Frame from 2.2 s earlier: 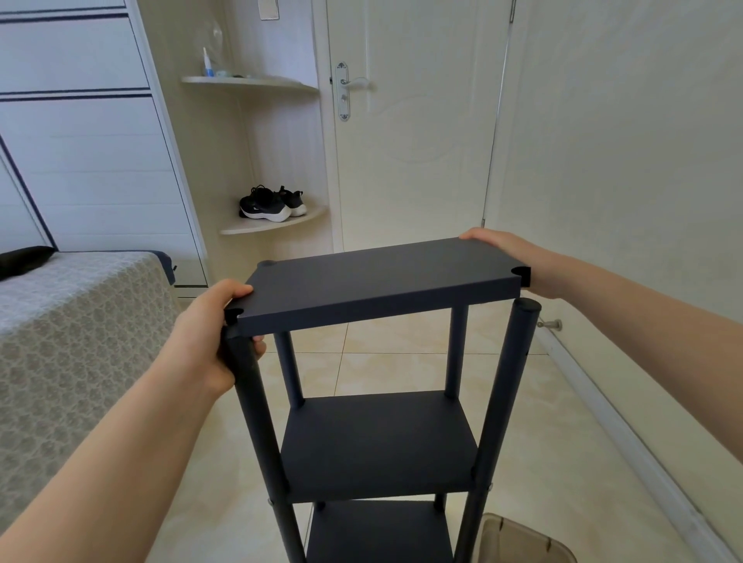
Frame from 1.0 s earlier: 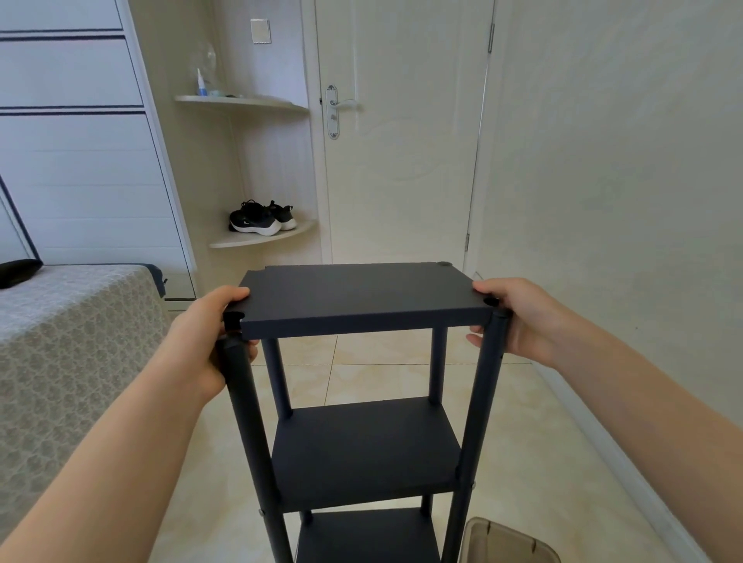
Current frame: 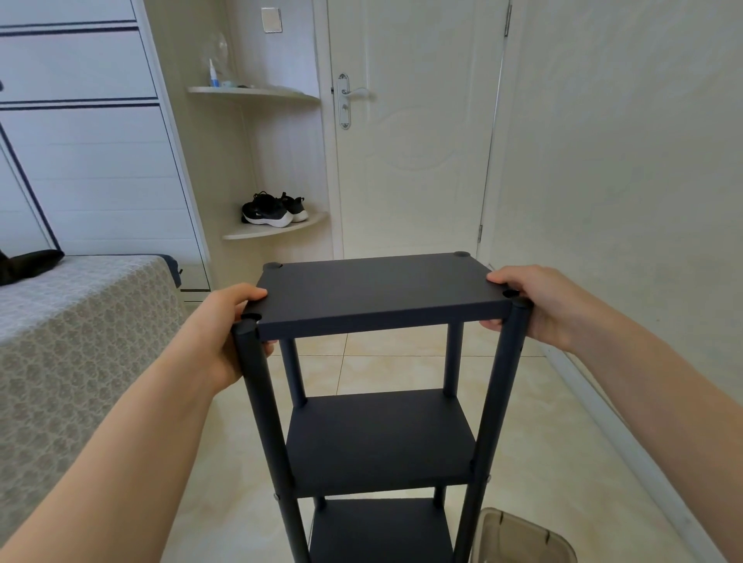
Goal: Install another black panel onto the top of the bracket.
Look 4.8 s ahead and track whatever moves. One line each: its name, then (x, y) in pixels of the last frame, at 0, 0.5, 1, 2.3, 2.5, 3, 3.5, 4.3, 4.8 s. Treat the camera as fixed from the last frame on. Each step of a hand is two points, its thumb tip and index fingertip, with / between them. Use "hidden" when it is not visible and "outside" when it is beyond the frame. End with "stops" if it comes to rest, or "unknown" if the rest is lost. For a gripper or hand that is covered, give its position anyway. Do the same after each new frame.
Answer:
black top panel: (377, 289) (379, 293) (374, 294) (375, 319) (375, 321) (374, 326) (357, 317) (371, 318) (371, 321)
black shelf rack frame: (380, 439) (380, 439) (380, 439) (380, 439) (380, 439) (380, 439) (362, 448) (366, 466) (364, 474)
left hand: (273, 294)/(278, 308) (279, 283)/(275, 304) (275, 285)/(270, 306) (275, 308)/(273, 329) (274, 309)/(272, 330) (276, 315)/(275, 335) (260, 314)/(260, 331) (316, 333)/(328, 349) (331, 375)/(342, 359)
right hand: (484, 282)/(484, 286) (474, 274)/(473, 286) (469, 276)/(469, 287) (467, 295)/(465, 309) (468, 295)/(465, 308) (466, 302)/(463, 317) (484, 306)/(468, 318) (407, 334)/(403, 352) (394, 337)/(395, 348)

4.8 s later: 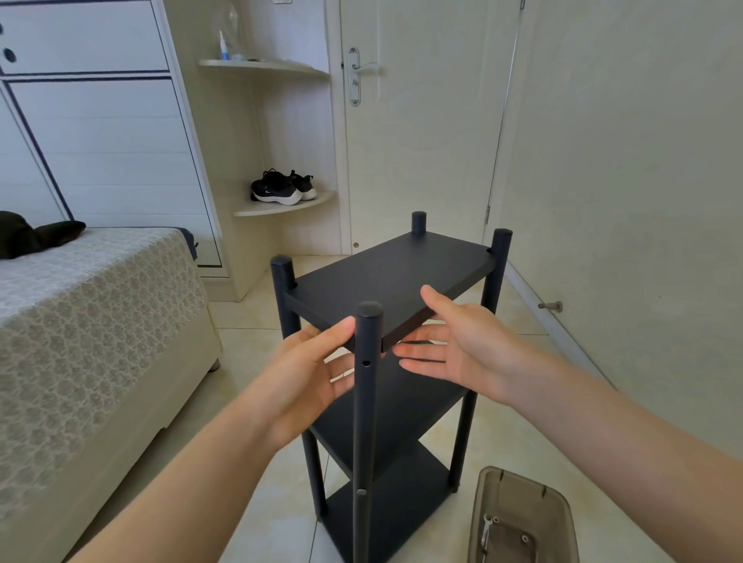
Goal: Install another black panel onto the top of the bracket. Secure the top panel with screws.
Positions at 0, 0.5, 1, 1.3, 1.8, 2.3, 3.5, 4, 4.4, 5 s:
black top panel: (392, 279) (385, 280) (375, 276) (390, 271) (393, 275) (390, 281) (395, 282) (399, 284) (398, 289) (399, 291)
translucent brown plastic bin: (524, 525) (524, 525) (524, 525) (524, 525) (524, 525) (524, 525) (524, 525) (524, 525) (527, 553) outside
left hand: (358, 321)/(365, 312) (361, 334)/(366, 325) (383, 322)/(375, 317) (410, 310)/(393, 307) (393, 317)/(404, 330) (359, 309)/(363, 308) (402, 318)/(390, 310) (411, 325)/(399, 306) (416, 338)/(398, 318) (413, 337)/(400, 322)
right hand: (413, 294)/(411, 307) (418, 303)/(413, 300) (417, 277)/(410, 292) (438, 263)/(438, 262) (400, 319)/(404, 324) (404, 322)/(405, 319) (455, 355)/(453, 296) (497, 498)/(498, 504) outside outside

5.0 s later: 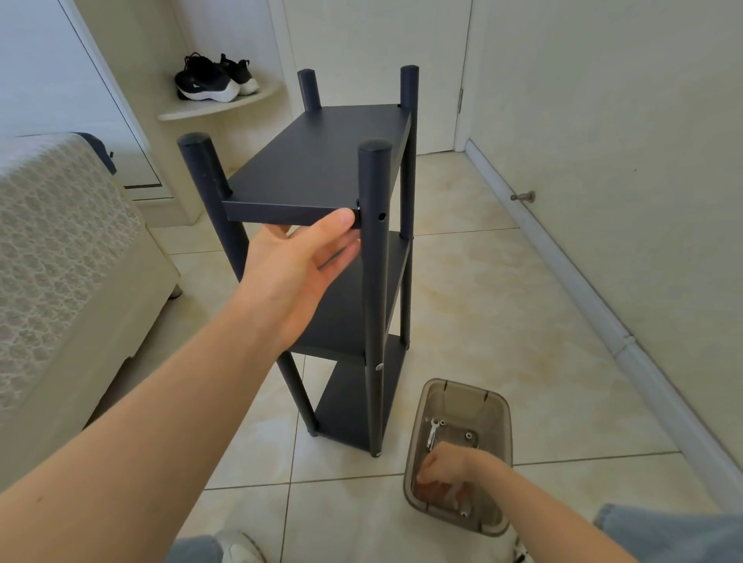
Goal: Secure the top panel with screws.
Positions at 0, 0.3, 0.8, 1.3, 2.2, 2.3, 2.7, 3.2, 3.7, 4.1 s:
silver screw: hidden hidden hidden hidden hidden hidden hidden (397, 236) (402, 225) (400, 217)
left hand: (349, 215)/(334, 201) (349, 215)/(347, 203) (352, 215)/(347, 207) (352, 215)/(344, 208) (349, 214)/(343, 203) (350, 214)/(344, 203) (357, 215)/(350, 203) (355, 213)/(350, 206) (356, 214)/(344, 220) (359, 212)/(341, 223)
right hand: (421, 477)/(423, 479) (451, 461)/(451, 473) (431, 470)/(428, 466) (435, 475)/(423, 471) (444, 455)/(438, 464) (448, 453)/(441, 460) (432, 357)/(423, 357) (415, 247)/(409, 242) (415, 243)/(415, 237) (412, 234)/(408, 228)

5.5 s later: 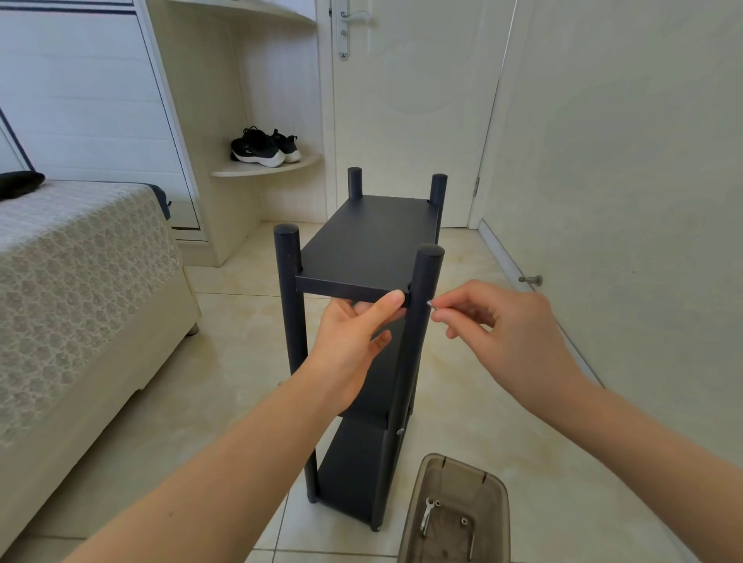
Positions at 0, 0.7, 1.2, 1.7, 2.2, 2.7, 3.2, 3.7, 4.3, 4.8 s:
silver screw: (432, 304) (432, 304) (431, 302) (434, 302) (441, 302) (444, 301) (442, 300) (437, 299) (426, 298) (412, 299)
left hand: (401, 292)/(394, 288) (401, 291)/(393, 286) (403, 291)/(393, 282) (404, 290)/(387, 276) (410, 291)/(398, 286) (412, 293)/(401, 282) (411, 292)/(401, 286) (410, 290)/(401, 293) (399, 284)/(391, 272) (415, 301)/(381, 269)
right hand: (437, 311)/(430, 304) (435, 310)/(430, 299) (433, 306)/(431, 302) (437, 307)/(432, 302) (443, 315)/(443, 305) (447, 307)/(444, 300) (438, 301)/(451, 298) (438, 302)/(438, 303) (422, 296)/(413, 256) (411, 302)/(399, 266)

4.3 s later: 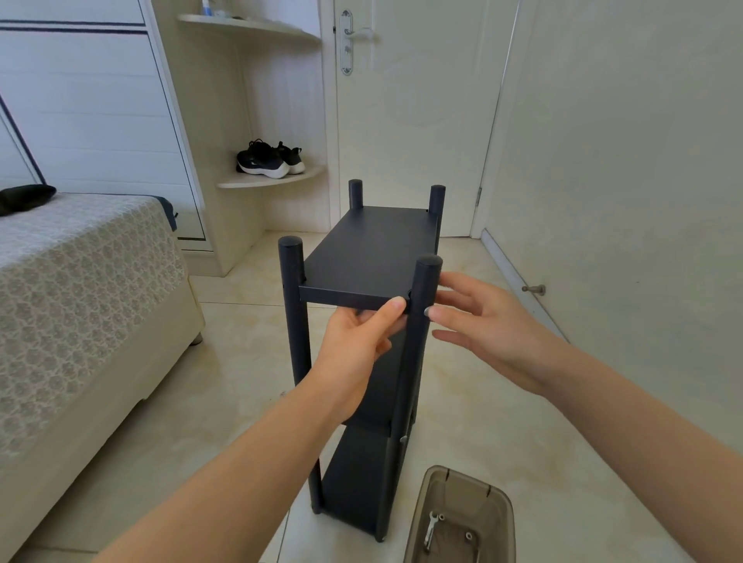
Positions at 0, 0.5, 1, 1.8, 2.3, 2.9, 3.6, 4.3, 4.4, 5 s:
black top panel: (375, 251) (370, 248) (364, 246) (368, 247) (369, 250) (376, 258) (386, 262) (391, 262) (392, 263) (383, 255)
black shelf rack frame: (373, 383) (373, 383) (373, 383) (373, 383) (373, 383) (373, 383) (373, 383) (373, 383) (373, 383) (407, 351)
left hand: (401, 297)/(393, 284) (416, 314)/(383, 282) (421, 315)/(403, 278) (416, 309)/(398, 268) (416, 310)/(396, 267) (417, 308)/(404, 268) (423, 306)/(408, 270) (426, 306)/(414, 270) (427, 308)/(416, 272) (430, 309)/(416, 279)
right hand: (424, 309)/(414, 270) (413, 314)/(401, 279) (425, 292)/(404, 271) (407, 281)/(389, 287) (434, 316)/(432, 318) (445, 488)/(447, 494) (467, 530)/(462, 530) (464, 518)/(457, 514) (469, 505)/(460, 501) (437, 414)/(436, 418)

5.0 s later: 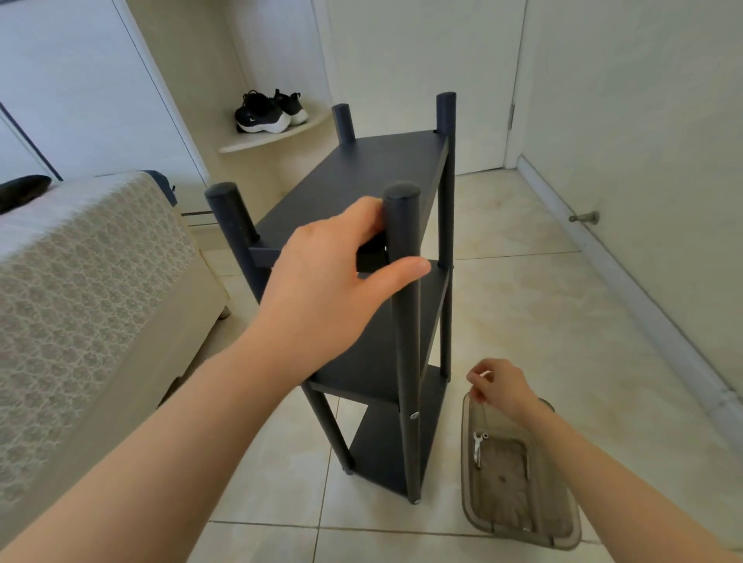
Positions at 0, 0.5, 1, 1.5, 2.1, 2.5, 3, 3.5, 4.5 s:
black top panel: (356, 189) (284, 177) (156, 199) (103, 283) (159, 393) (202, 430) (210, 434) (211, 434) (205, 432)
black shelf rack frame: (380, 334) (354, 321) (294, 317) (283, 337) (295, 369) (313, 384) (312, 386) (301, 391) (282, 393)
small silver nut: (482, 375) (406, 304) hidden hidden hidden hidden hidden (243, 448) (232, 471)
left hand: (430, 259)/(412, 219) (350, 227)/(331, 198) (216, 206)/(199, 186) (136, 280)/(127, 270) (159, 414)/(154, 404) (205, 467)/(204, 455) (217, 485)/(213, 479) (219, 504)/(210, 498) (221, 503)/(216, 434)
right hand: (470, 374)/(470, 378) (410, 296)/(403, 298) (302, 296)/(292, 303) (269, 310)/(265, 316) (269, 375)/(264, 380) (294, 407)/(292, 409) (293, 422)/(293, 426) (241, 454)/(242, 448) (233, 466)/(230, 477)

